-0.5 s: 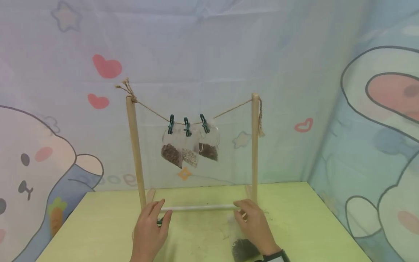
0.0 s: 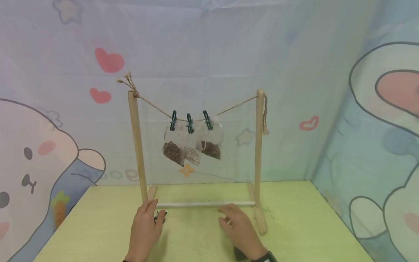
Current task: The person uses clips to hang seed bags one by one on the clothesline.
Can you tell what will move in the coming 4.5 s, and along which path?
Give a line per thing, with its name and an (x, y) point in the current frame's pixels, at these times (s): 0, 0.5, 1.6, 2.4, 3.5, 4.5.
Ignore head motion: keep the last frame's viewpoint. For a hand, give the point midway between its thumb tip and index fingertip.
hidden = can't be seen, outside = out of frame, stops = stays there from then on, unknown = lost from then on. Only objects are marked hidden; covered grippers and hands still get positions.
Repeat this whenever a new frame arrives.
dark green clip: (161, 216) (161, 220) (180, 215) (213, 212) (205, 213) (199, 223)
translucent bag of dark seeds: (239, 251) (239, 251) (239, 251) (239, 251) (239, 251) (248, 244)
left hand: (171, 200) (172, 216) (190, 217) (222, 216) (208, 206) (203, 209)
right hand: (224, 208) (212, 223) (214, 214) (217, 206) (223, 208) (244, 220)

